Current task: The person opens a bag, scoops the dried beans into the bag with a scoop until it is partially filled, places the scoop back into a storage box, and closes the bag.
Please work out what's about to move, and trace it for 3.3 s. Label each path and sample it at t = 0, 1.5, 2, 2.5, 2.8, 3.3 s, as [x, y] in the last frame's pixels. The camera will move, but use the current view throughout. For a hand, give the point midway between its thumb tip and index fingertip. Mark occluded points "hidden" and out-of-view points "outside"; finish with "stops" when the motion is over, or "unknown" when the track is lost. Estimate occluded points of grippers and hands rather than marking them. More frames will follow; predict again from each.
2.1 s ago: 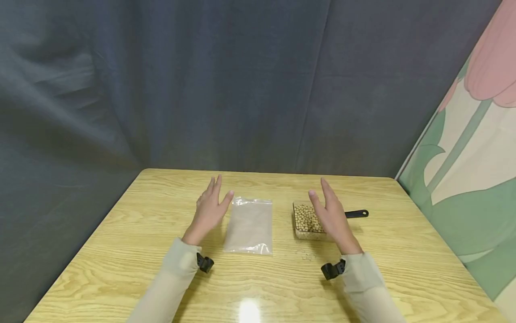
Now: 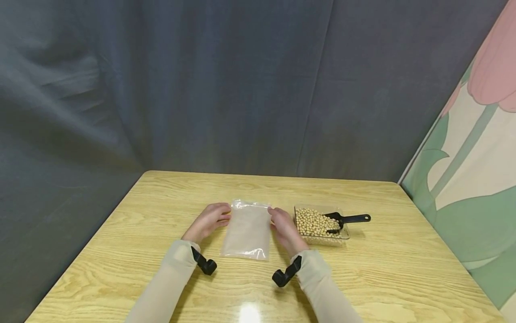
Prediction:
clear plastic zip bag: [248, 231] [246, 224] [249, 221] stops
left hand: [235, 208] [237, 202] [240, 199] [239, 197] [240, 196] [243, 193]
right hand: [278, 209] [275, 206] [277, 204] [277, 205] [279, 201] [282, 196]

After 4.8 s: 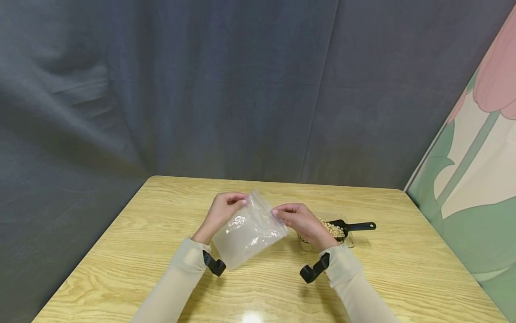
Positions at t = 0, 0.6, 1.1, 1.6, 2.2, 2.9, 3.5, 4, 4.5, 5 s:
left hand: [253, 199] [254, 195] [264, 209] [269, 211] stops

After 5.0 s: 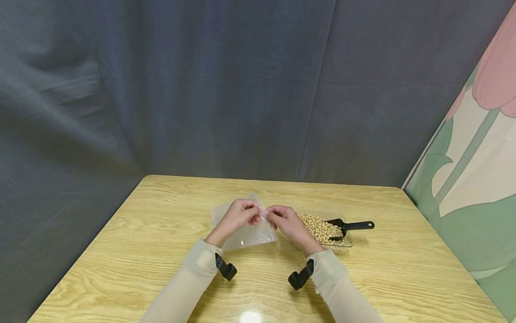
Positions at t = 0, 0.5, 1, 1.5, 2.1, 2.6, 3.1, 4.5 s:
right hand: [269, 214] [269, 211] [269, 210] [270, 211] [271, 211] [272, 210] [273, 208] [277, 207]

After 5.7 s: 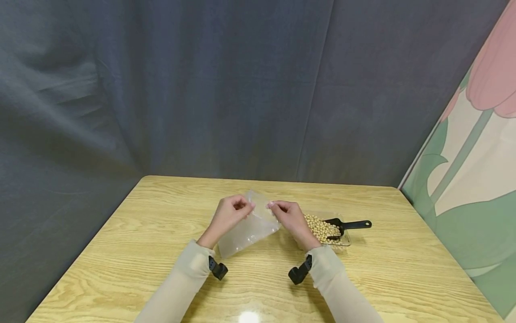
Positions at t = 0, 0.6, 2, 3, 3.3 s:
left hand: [258, 208] [256, 197] [261, 210] stops

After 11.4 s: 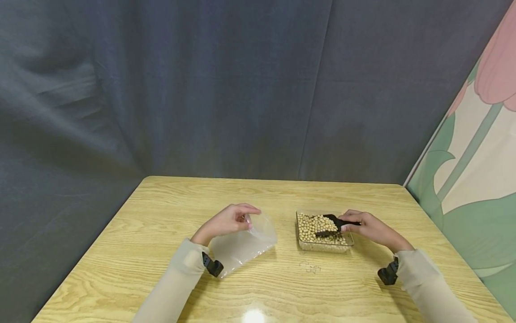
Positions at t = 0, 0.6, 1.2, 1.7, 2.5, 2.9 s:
black plastic scoop: [335, 224] [334, 224] [334, 223] [334, 222] [328, 213] [317, 210]
right hand: [345, 223] [346, 222] [346, 222] [347, 221] [342, 212] [330, 208]

